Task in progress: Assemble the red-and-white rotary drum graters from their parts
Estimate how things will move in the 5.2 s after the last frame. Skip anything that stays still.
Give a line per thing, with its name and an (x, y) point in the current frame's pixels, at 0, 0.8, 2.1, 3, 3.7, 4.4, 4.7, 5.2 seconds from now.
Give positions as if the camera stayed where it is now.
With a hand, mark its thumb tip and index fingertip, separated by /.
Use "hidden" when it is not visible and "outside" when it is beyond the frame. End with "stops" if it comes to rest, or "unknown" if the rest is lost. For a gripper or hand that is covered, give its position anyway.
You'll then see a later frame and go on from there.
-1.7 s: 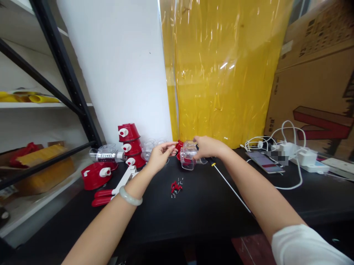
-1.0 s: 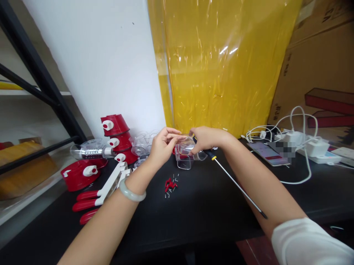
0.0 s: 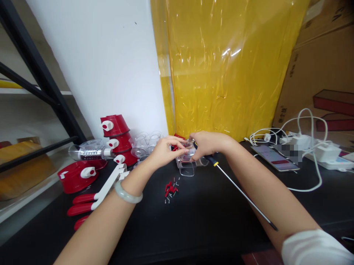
clear plastic grater housing: (186, 157) (187, 156) (168, 164) (170, 171) (170, 170) (169, 168) stops
long screwdriver with black-and-yellow handle: (232, 183) (233, 181) (221, 149) (219, 151) (219, 150) (216, 149) (214, 149) (215, 146)
left hand: (188, 151)/(187, 152) (186, 162)/(186, 147) (170, 177)/(162, 153) (172, 182)/(168, 154) (172, 182)/(168, 154) (172, 180)/(164, 153) stops
right hand: (191, 161)/(191, 147) (193, 162)/(191, 148) (246, 131)/(244, 133) (245, 131)/(239, 135) (245, 131)/(239, 135) (243, 132)/(236, 136) (241, 133)/(235, 137) (242, 127)/(241, 132)

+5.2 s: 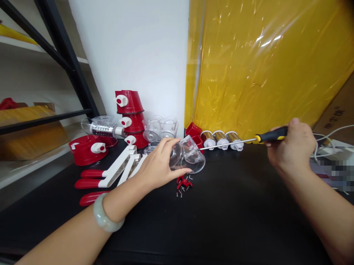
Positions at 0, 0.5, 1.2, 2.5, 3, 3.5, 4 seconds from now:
clear plastic grater housing: (186, 155) (185, 155) (184, 155) (184, 154) (184, 154) (182, 153) (180, 151)
long screwdriver with black-and-yellow handle: (244, 141) (244, 141) (247, 141) (242, 142) (243, 142) (238, 142) (229, 148)
left hand: (190, 170)/(181, 140) (188, 170)/(181, 139) (187, 170)/(181, 137) (186, 168)/(182, 138) (186, 169)/(182, 139) (182, 166)/(181, 139) (178, 164)/(181, 139)
right hand: (295, 121)/(292, 127) (282, 122)/(289, 124) (291, 130)/(294, 121) (278, 123)/(273, 127) (283, 120)/(273, 125) (282, 122)/(261, 129) (266, 137)/(258, 139)

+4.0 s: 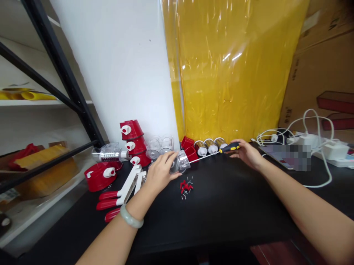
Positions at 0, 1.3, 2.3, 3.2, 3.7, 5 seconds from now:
right hand: (238, 140)/(234, 142) (240, 145)/(234, 146) (239, 142)/(237, 150) (241, 141)/(237, 149) (238, 146)/(235, 146) (238, 145)/(235, 150)

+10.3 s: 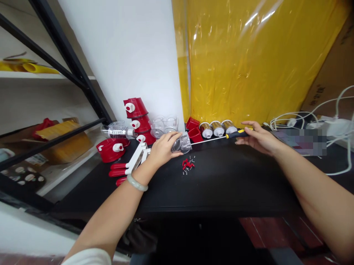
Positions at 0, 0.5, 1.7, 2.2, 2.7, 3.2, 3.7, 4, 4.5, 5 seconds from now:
right hand: (243, 129)/(243, 125) (246, 125)/(241, 127) (245, 126)/(242, 130) (242, 130)/(240, 128) (244, 127)/(242, 133) (244, 127)/(240, 135) (245, 127)/(238, 128) (242, 127)/(241, 132) (241, 127)/(241, 130) (240, 129)/(244, 136)

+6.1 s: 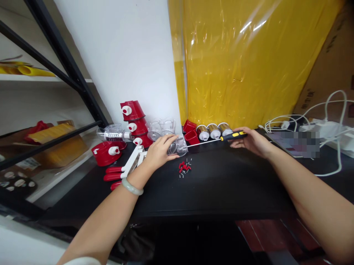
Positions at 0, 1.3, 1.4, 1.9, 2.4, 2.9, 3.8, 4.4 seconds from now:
long screwdriver with black-and-yellow handle: (217, 140) (217, 140) (217, 139) (227, 132) (226, 132) (226, 132) (223, 133) (221, 136)
right hand: (240, 130)/(235, 133) (237, 132)/(236, 132) (238, 133)/(237, 131) (251, 120)/(254, 129) (251, 120)/(252, 129) (251, 120)/(252, 129) (247, 124)/(247, 127) (243, 128)/(244, 133)

